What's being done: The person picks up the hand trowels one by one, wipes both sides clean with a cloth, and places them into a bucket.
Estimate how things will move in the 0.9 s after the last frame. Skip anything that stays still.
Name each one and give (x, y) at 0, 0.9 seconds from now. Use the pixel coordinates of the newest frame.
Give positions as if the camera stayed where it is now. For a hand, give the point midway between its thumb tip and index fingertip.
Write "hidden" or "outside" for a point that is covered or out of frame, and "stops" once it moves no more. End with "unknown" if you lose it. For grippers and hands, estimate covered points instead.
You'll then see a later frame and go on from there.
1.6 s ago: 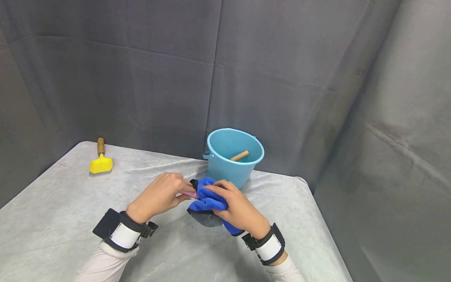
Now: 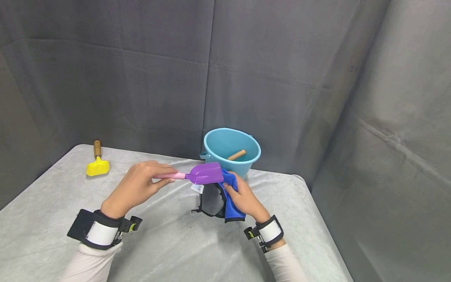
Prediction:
purple trowel with pink handle: (192, 176) (207, 179)
blue and grey cloth: (223, 199) (209, 203)
left hand: (178, 176) (194, 179)
right hand: (224, 176) (212, 184)

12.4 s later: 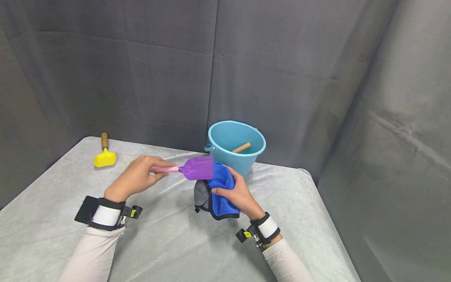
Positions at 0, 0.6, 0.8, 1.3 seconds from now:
purple trowel with pink handle: (186, 169) (202, 175) (206, 177) (207, 179)
left hand: (176, 170) (193, 174) (196, 176) (197, 178)

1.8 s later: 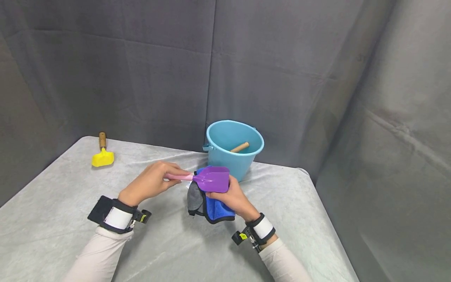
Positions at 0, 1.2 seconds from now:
purple trowel with pink handle: (199, 179) (172, 169)
blue and grey cloth: (211, 201) (223, 184)
left hand: (190, 177) (160, 170)
right hand: (211, 181) (225, 170)

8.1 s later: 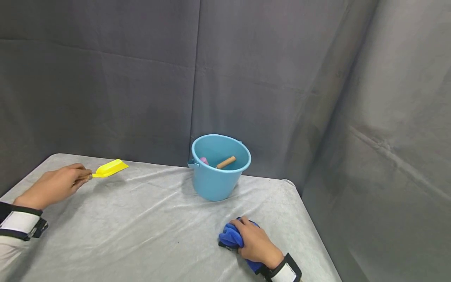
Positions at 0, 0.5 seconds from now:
yellow trowel with wooden handle: (100, 173) (123, 179)
left hand: (100, 177) (121, 182)

